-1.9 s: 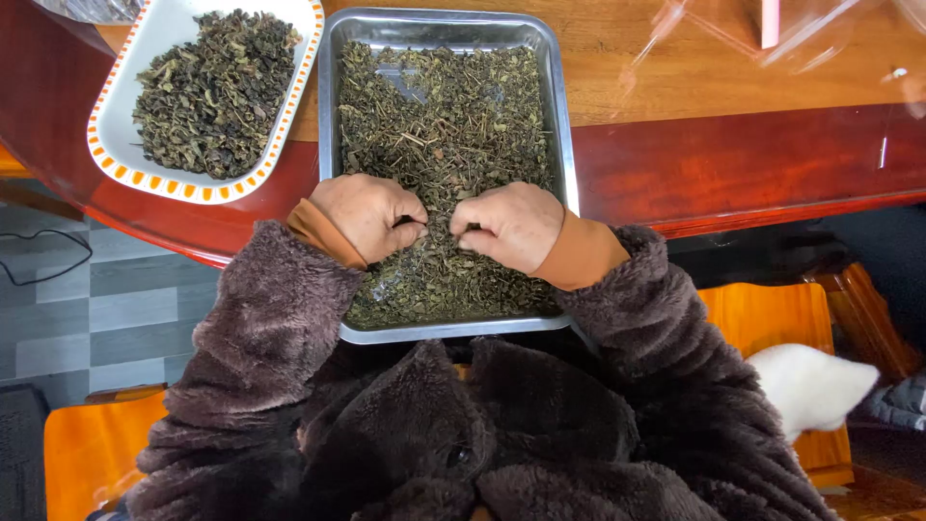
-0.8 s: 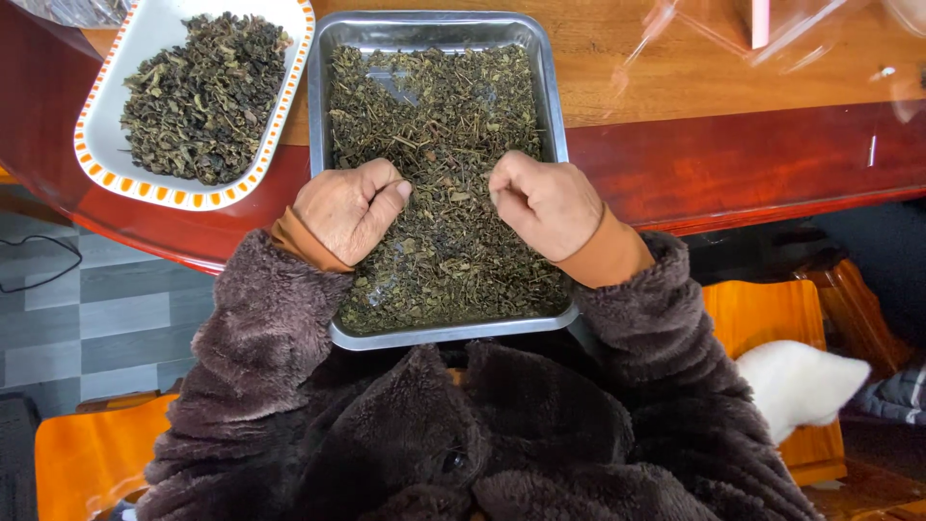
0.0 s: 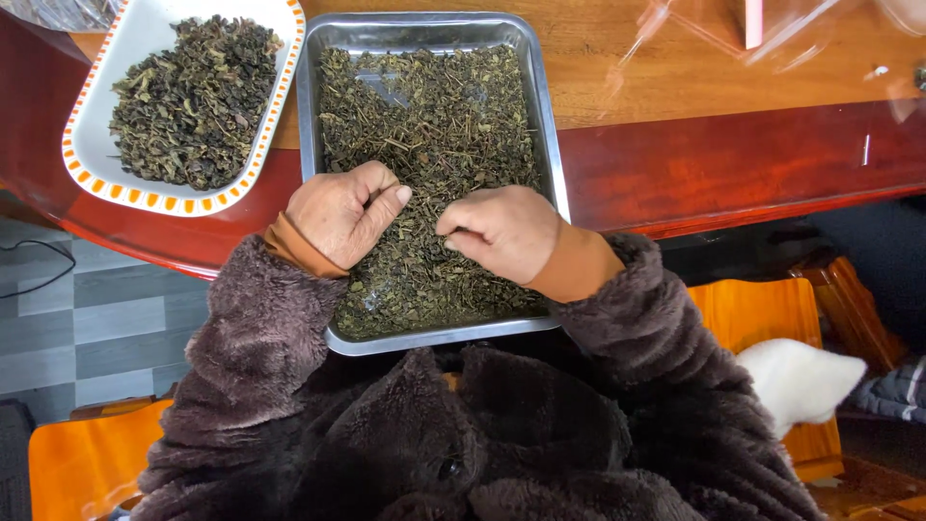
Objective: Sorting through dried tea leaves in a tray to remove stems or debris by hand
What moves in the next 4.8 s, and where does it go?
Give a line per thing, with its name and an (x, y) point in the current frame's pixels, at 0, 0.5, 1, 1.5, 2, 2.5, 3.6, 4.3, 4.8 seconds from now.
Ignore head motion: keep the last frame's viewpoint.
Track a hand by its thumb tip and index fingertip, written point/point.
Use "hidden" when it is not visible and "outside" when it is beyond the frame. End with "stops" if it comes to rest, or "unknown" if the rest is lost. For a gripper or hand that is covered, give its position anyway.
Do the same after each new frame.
left hand: (398, 182)/(391, 204) (398, 180)/(389, 203) (433, 217)/(438, 226) (421, 242)/(437, 233) (405, 228)/(423, 232) (423, 237)/(430, 242) (460, 301)/(466, 294) (406, 203)/(417, 198) (405, 202)/(415, 200)
right hand: (450, 227)/(442, 233) (452, 203)/(448, 212) (492, 206)/(480, 204) (483, 243)/(484, 253) (527, 201)/(517, 195) (511, 210)/(505, 217) (495, 294)/(505, 285) (454, 259)/(442, 257) (459, 219)/(462, 221)

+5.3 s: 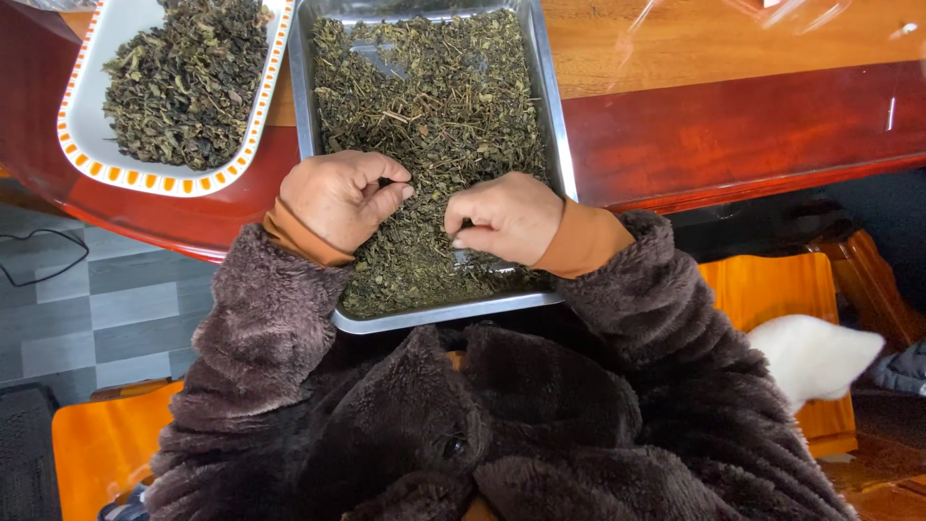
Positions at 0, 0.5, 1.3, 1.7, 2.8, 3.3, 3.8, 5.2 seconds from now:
left hand: (405, 182)/(410, 177) (425, 224)/(437, 230) (431, 221)/(427, 236) (428, 217)/(427, 228) (386, 108)/(390, 106) (422, 115)/(416, 91) (428, 72)/(429, 65) (415, 53)/(418, 42)
right hand: (452, 226)/(448, 230) (502, 158)/(490, 156) (478, 284)/(477, 263) (464, 247)/(470, 248) (478, 102)/(481, 117) (446, 104)/(434, 89) (456, 51)/(456, 46) (492, 11)/(492, 44)

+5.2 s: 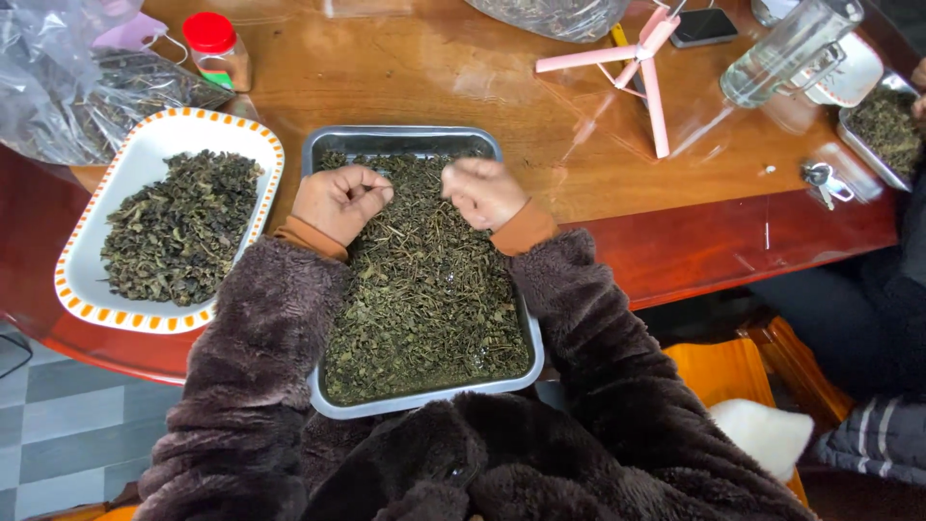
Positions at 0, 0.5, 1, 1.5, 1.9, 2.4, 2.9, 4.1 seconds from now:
left hand: (386, 194)/(389, 186) (373, 173)/(375, 172) (397, 211)/(403, 204) (406, 240)/(402, 218) (394, 222)/(394, 216) (378, 192)/(380, 188) (360, 199)/(343, 204) (369, 178)/(364, 197)
right hand: (448, 169)/(449, 190) (414, 198)/(411, 196) (436, 180)/(424, 186) (432, 211)/(426, 191) (422, 216)/(423, 221) (445, 163)/(435, 160) (400, 203)/(387, 168) (431, 184)/(431, 177)

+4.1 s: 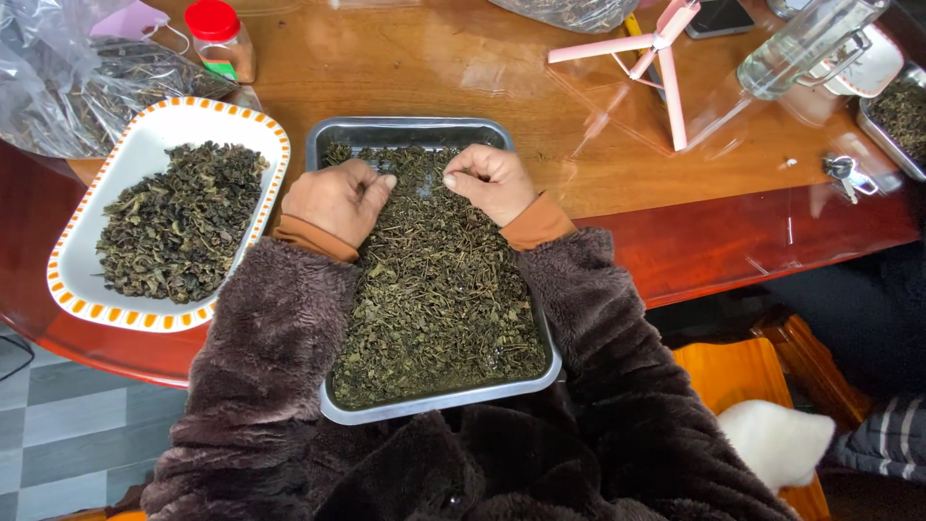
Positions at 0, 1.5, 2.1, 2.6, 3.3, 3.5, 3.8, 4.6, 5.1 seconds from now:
small bunch of dried tea leaves: hidden (487, 177) (505, 180) hidden hidden hidden hidden hidden hidden
left hand: (379, 172)/(375, 192) (385, 211)/(382, 213) (381, 184)/(385, 183) (350, 138)/(353, 141) (368, 150)/(371, 151) (371, 152)/(372, 151) (373, 154)/(375, 154) (384, 207)/(384, 200) (380, 207)/(375, 217)
right hand: (443, 179)/(443, 172) (471, 159)/(464, 147) (481, 156)/(474, 152) (414, 183)/(400, 156) (446, 196)/(435, 186) (445, 188)/(439, 182) (446, 175)/(441, 172) (490, 202)/(483, 200) (474, 190)/(469, 192)

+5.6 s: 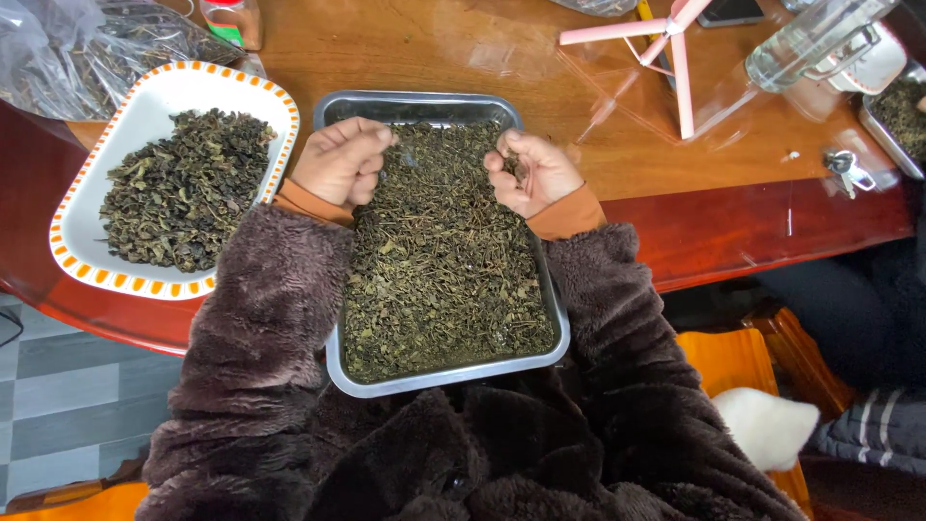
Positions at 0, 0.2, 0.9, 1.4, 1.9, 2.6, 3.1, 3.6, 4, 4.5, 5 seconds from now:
small bunch of dried tea leaves: (512, 166) (516, 174) hidden hidden (510, 213) hidden hidden (506, 215) hidden hidden hidden
small bunch of dried tea leaves: hidden hidden (361, 176) hidden hidden (379, 199) hidden hidden hidden hidden hidden
left hand: (391, 132)/(389, 138) (400, 139)/(396, 146) (385, 154)/(388, 140) (429, 251)/(430, 244) (419, 232)/(428, 232) (376, 176)/(397, 170) (381, 156)/(390, 161) (414, 258)/(428, 243) (419, 235)/(424, 233) (405, 197)/(408, 193) (395, 176)/(395, 178)
right hand: (505, 138)/(505, 150) (497, 150)/(496, 150) (466, 224)/(455, 211) (476, 178)/(473, 185) (488, 194)/(479, 184) (430, 216)/(427, 228) (423, 198)/(415, 202) (496, 174)/(493, 202) (469, 198)/(468, 210) (458, 176)/(456, 178) (451, 191)/(451, 191)

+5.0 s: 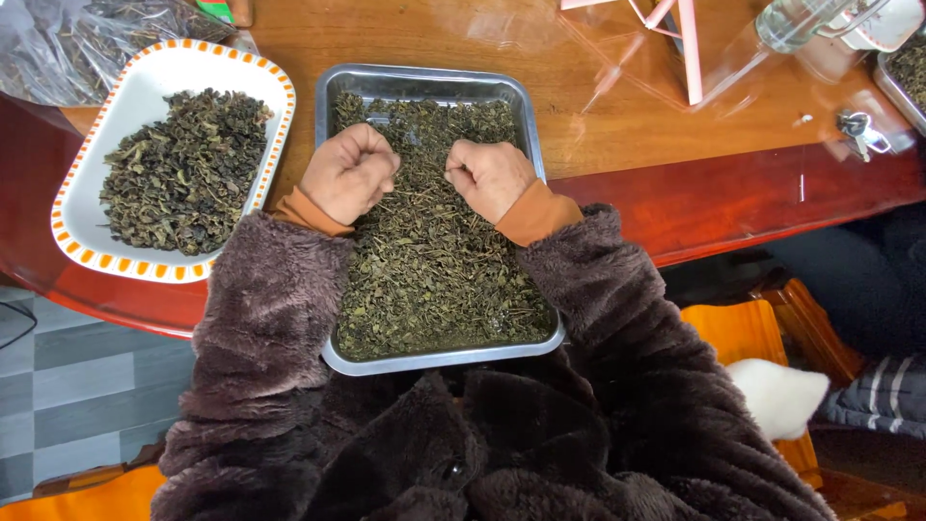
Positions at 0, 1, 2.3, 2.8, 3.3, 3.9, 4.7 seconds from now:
left hand: (394, 159)/(394, 161) (376, 158)/(396, 146) (423, 190)/(424, 192) (421, 192)/(423, 191) (421, 206)/(433, 199) (414, 197)/(429, 192) (424, 220)/(435, 216)
right hand: (452, 171)/(452, 171) (434, 242)/(424, 235) (466, 186)/(459, 192) (452, 216)/(440, 205) (452, 194)/(444, 188) (450, 197)/(443, 204) (464, 246)/(452, 239)

